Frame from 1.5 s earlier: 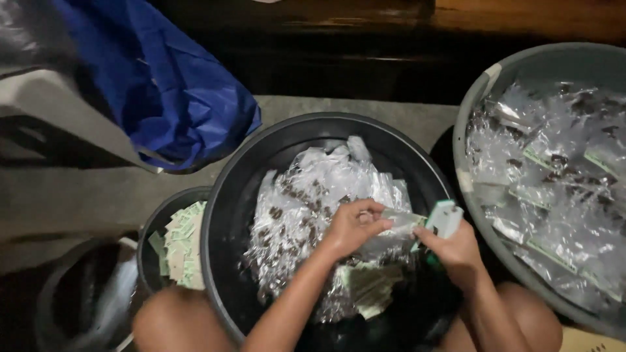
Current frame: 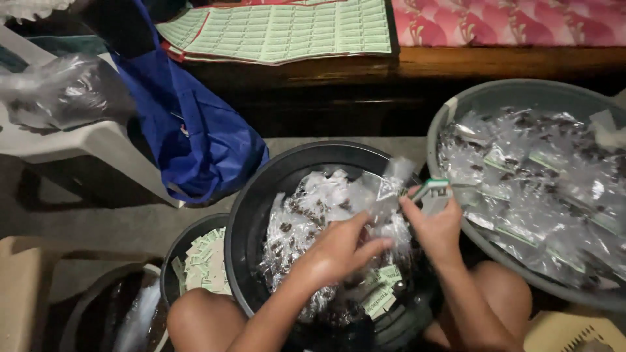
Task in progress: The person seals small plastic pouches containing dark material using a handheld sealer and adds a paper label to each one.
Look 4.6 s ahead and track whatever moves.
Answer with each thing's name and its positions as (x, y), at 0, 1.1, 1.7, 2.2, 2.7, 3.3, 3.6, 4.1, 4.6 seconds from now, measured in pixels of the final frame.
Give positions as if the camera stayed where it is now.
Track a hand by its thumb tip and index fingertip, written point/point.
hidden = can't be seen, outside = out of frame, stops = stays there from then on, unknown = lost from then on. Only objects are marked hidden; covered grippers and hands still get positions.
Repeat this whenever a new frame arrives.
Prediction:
green and white stapler: (432, 196) (430, 200) (395, 190) (429, 207) (381, 236) (411, 234) (399, 232) (565, 118) (524, 167)
labelled bunch of clear pouches: (386, 207) (372, 241) (378, 243) (369, 240) (363, 238) (366, 243) (376, 265) (503, 171) (500, 175)
left hand: (382, 234)/(370, 222) (368, 226)/(367, 211) (374, 233)/(367, 224) (352, 228)/(339, 216) (361, 241)/(347, 213) (369, 252)/(348, 190) (383, 260)/(384, 229) (369, 295)/(374, 286) (357, 273)/(360, 266)
right hand: (398, 204)/(411, 198) (411, 181)/(407, 192) (377, 179)/(387, 193) (401, 205)/(409, 207) (372, 243)/(379, 228) (390, 242)/(396, 230) (395, 250)/(401, 227) (546, 141)/(562, 123) (537, 172)/(544, 160)

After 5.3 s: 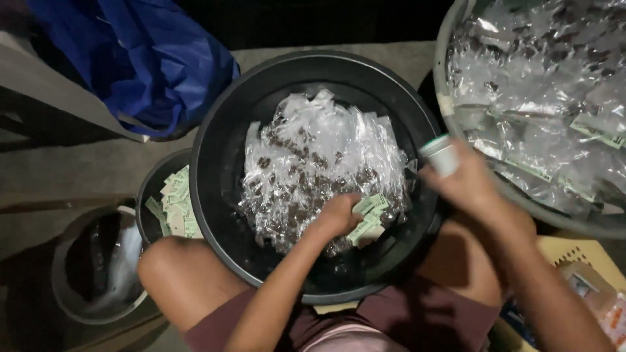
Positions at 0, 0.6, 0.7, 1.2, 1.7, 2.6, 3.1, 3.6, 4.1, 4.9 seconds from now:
green and white stapler: (439, 156) (468, 136) (470, 134) (459, 139) (417, 153) (430, 162) (436, 140) (417, 159) (464, 145) (446, 151)
green paper label: (368, 205) (421, 131) (423, 130) (419, 135) (377, 146) (370, 152) (383, 173) (391, 191) (416, 148) (406, 149)
clear pouch of dark bits: hidden hidden hidden (334, 145) (348, 125) (363, 194) (386, 202) (388, 216) (396, 168) (397, 176)
clear pouch of dark bits: hidden hidden hidden hidden hidden hidden hidden hidden (375, 147) (366, 128)
left hand: (359, 214)/(359, 203) (348, 127)/(343, 130) (351, 137)/(344, 140) (342, 139)/(331, 139) (340, 121)/(343, 110) (374, 190)/(379, 173) (381, 186)/(372, 175) (390, 200)/(381, 192) (381, 133)/(379, 131) (362, 128)/(354, 126)
right hand: (427, 168)/(442, 146) (431, 140)/(452, 128) (430, 140)/(449, 129) (429, 147)/(441, 141) (391, 160)/(407, 152) (391, 173)/(411, 149) (427, 119)/(423, 128) (406, 149)/(409, 161) (424, 153)/(439, 145) (418, 153)/(437, 145)

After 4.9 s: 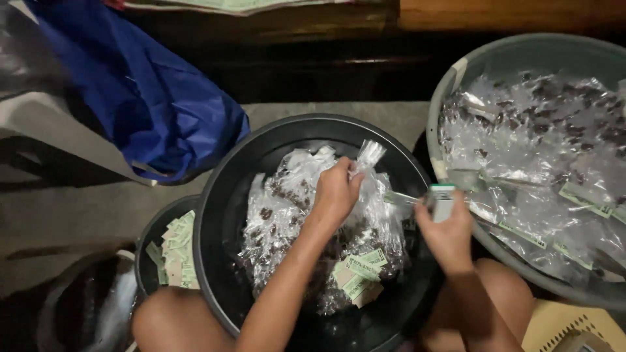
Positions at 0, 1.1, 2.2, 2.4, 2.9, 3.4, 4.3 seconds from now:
green and white stapler: (441, 202) (438, 223) (443, 216) (456, 211) (451, 215) (411, 206) (418, 236)
green paper label: (403, 198) (377, 230) (404, 218) (407, 212) (409, 213) (397, 220) (355, 245)
clear pouch of dark bits: (394, 225) (372, 273) (394, 234) (395, 225) (401, 232) (382, 238) (351, 284)
clear pouch of dark bits: (364, 178) (367, 268) (394, 234) (395, 225) (401, 232) hidden hidden
clear pouch of dark bits: hidden hidden hidden (358, 186) (351, 185) (370, 201) (348, 276)
left hand: (361, 179)/(352, 176) (366, 244)/(363, 234) (359, 187)/(360, 182) (362, 185)/(353, 180) (351, 185)/(345, 189) (374, 211)/(367, 201) (356, 270)/(358, 260)
right hand: (414, 204)/(432, 196) (397, 228)/(415, 221) (421, 228)/(429, 214) (428, 220)/(432, 210) (427, 224)/(434, 214) (379, 213)/(398, 201) (370, 241)/(395, 231)

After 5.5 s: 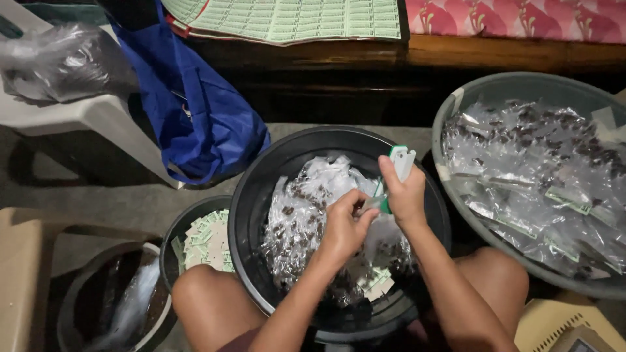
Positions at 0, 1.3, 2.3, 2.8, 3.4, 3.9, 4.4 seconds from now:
green and white stapler: (398, 171) (410, 204) (532, 98) (535, 150) (530, 158) (435, 192) (469, 170)
clear pouch of dark bits: (381, 233) (358, 222) (473, 160) (534, 169) hidden hidden hidden
clear pouch of dark bits: (381, 233) (358, 222) hidden hidden hidden hidden hidden
green paper label: hidden hidden hidden hidden (379, 241) (373, 206) (434, 166)
left hand: (376, 213)/(370, 204) (364, 198)/(356, 174) (365, 259)/(371, 251) (353, 258)/(359, 248) (361, 243)/(369, 235) (367, 210)/(367, 209) (373, 156)/(373, 153)
right hand: (384, 159)/(391, 175) (382, 218)/(397, 208) (514, 126)/(526, 107) (548, 162)/(552, 147) (507, 160)/(529, 157) (415, 200)/(425, 193) (443, 175)/(454, 166)

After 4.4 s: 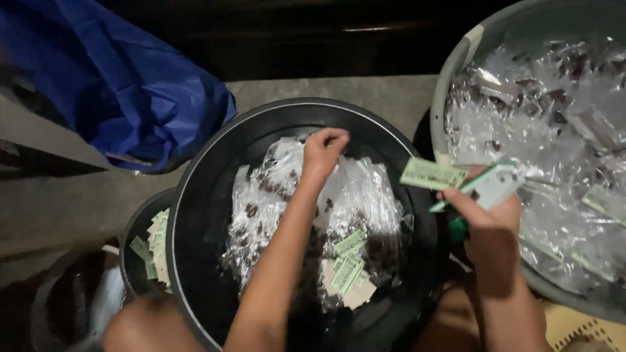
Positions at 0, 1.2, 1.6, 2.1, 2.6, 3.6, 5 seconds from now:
green and white stapler: (486, 188) (424, 216) (421, 274) (412, 272) (376, 209) (388, 209) (389, 219)
green paper label: (433, 175) (362, 191) (355, 274) (325, 258) (331, 255) (350, 221) (343, 219)
clear pouch of dark bits: (333, 181) (356, 221) (330, 321) (335, 325) (345, 292) (356, 254) (341, 245)
left hand: (353, 149)/(353, 143) (359, 245)/(345, 227) (330, 286)/(342, 297) (329, 310)/(332, 289) (331, 271)/(321, 264) (351, 233)/(342, 217) (283, 166)/(275, 168)
right hand: (446, 193)/(463, 178) (380, 211)/(402, 206) (363, 283)/(395, 255) (361, 274)/(388, 258) (360, 200)/(368, 206) (357, 221)/(379, 207) (359, 228)/(374, 217)

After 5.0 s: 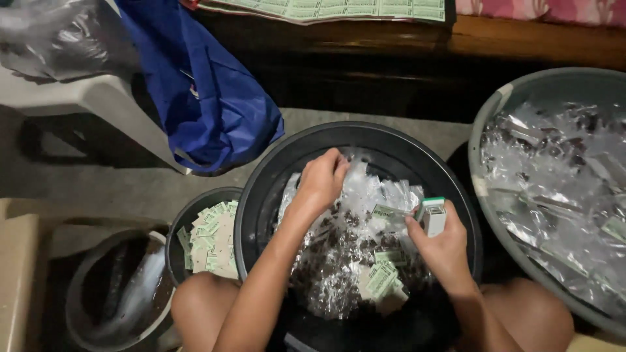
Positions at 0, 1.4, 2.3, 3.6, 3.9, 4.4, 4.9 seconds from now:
green and white stapler: (432, 216) (446, 232) (432, 230) (464, 229) (479, 247) (480, 235) (489, 237)
green paper label: (391, 214) (391, 236) (396, 240) (421, 221) (429, 234) (431, 221) (406, 247)
clear pouch of dark bits: (389, 235) (382, 271) (391, 261) (416, 239) (423, 256) (419, 252) (407, 285)
clear pouch of dark bits: (352, 184) (378, 268) (391, 261) (416, 239) (423, 256) hidden hidden
clear pouch of dark bits: hidden hidden hidden (359, 170) (375, 161) (422, 209) (402, 274)
left hand: (351, 164)/(341, 167) (378, 255)/(378, 240) (379, 248)/(382, 237) (359, 167)/(354, 165) (368, 156)/(365, 153) (415, 179)/(427, 174) (422, 285)/(425, 237)
right hand: (406, 222)/(419, 213) (411, 238)/(427, 229) (420, 240)/(425, 229) (443, 237)/(452, 227) (454, 255)/(463, 244) (434, 236)/(455, 228) (437, 253)/(461, 234)

